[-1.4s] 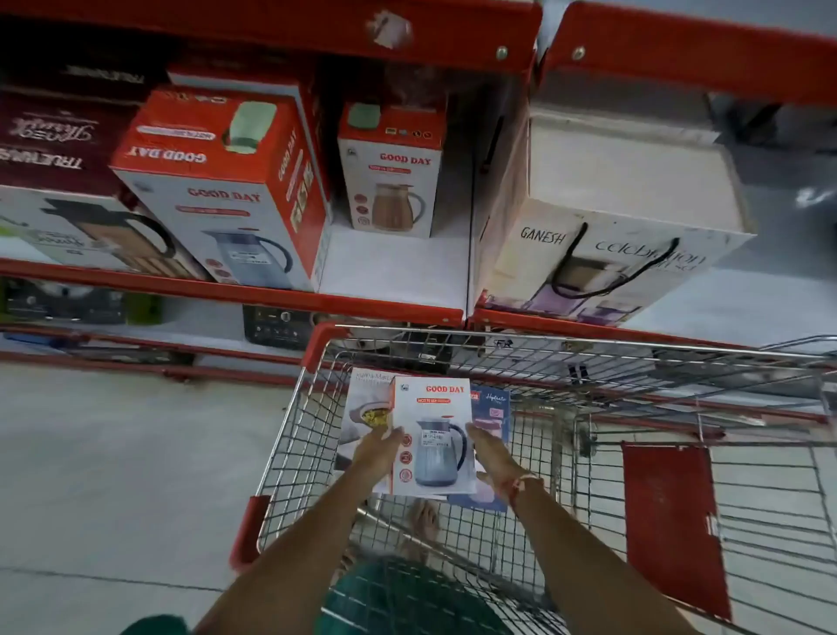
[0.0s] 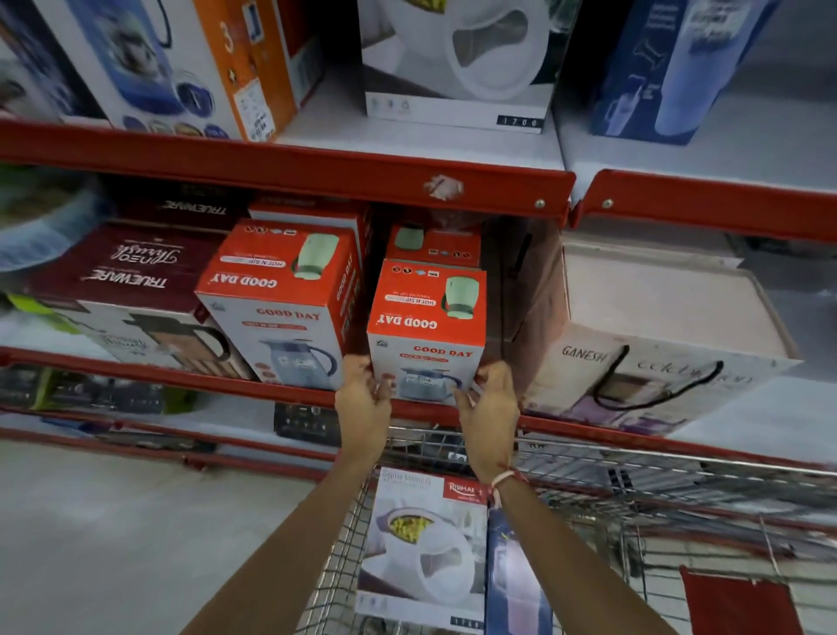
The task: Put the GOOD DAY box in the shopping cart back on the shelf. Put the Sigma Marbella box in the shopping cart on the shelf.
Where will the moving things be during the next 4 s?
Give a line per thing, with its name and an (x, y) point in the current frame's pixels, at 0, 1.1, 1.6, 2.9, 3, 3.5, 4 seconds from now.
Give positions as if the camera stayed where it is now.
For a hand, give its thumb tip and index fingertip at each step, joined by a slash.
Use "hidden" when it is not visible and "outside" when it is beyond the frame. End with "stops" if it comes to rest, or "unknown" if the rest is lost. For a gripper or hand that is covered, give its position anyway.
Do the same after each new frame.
Sigma Marbella casserole box: (424, 550) (425, 543) (425, 541) (430, 376) (440, 271) outside (468, 25)
left hand: (382, 384)/(370, 367) (386, 509)/(383, 487) (389, 555)/(376, 533) (305, 422)/(281, 364) (294, 334)/(260, 258) (328, 30)/outside (329, 63)/(316, 4)
right hand: (450, 383)/(477, 378) (468, 543)/(478, 526) (449, 554)/(470, 553) (565, 448)/(616, 418) (591, 356)/(658, 296) (595, 45)/outside (560, 111)/outside

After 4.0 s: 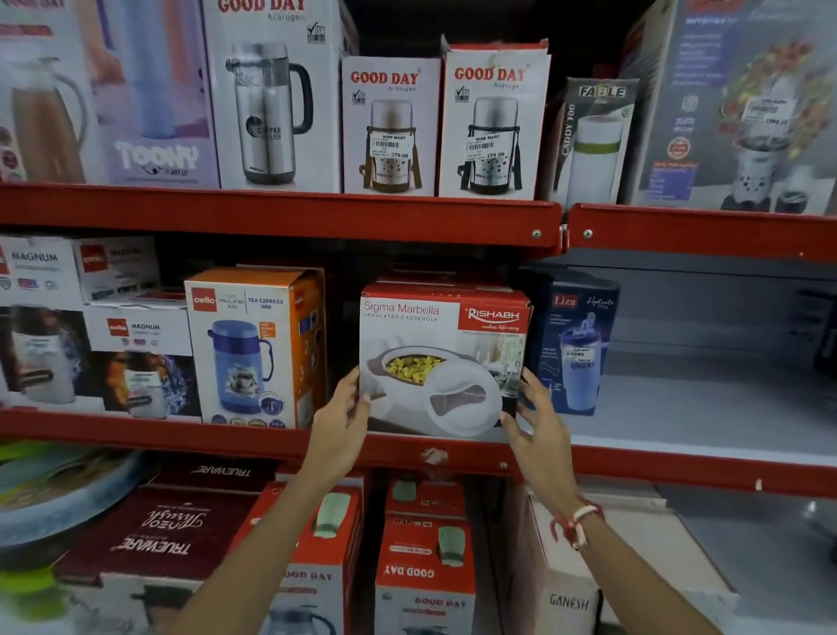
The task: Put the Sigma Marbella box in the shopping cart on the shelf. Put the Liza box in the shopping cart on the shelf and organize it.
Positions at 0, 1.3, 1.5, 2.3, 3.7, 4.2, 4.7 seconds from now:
Sigma Marbella casserole box: (442, 363) hidden hidden (418, 372) (418, 372) (430, 363) (437, 362)
blue Liza box with pink tumbler picture: hidden outside outside outside (610, 367) stops
left hand: (369, 396)/(362, 365) outside outside outside (587, 410)/(555, 372) (393, 370)/(356, 348) (387, 379)/(359, 354)
right hand: (502, 417)/(522, 366) outside outside outside (631, 405)/(651, 364) (486, 407)/(531, 354) (488, 412)/(529, 360)

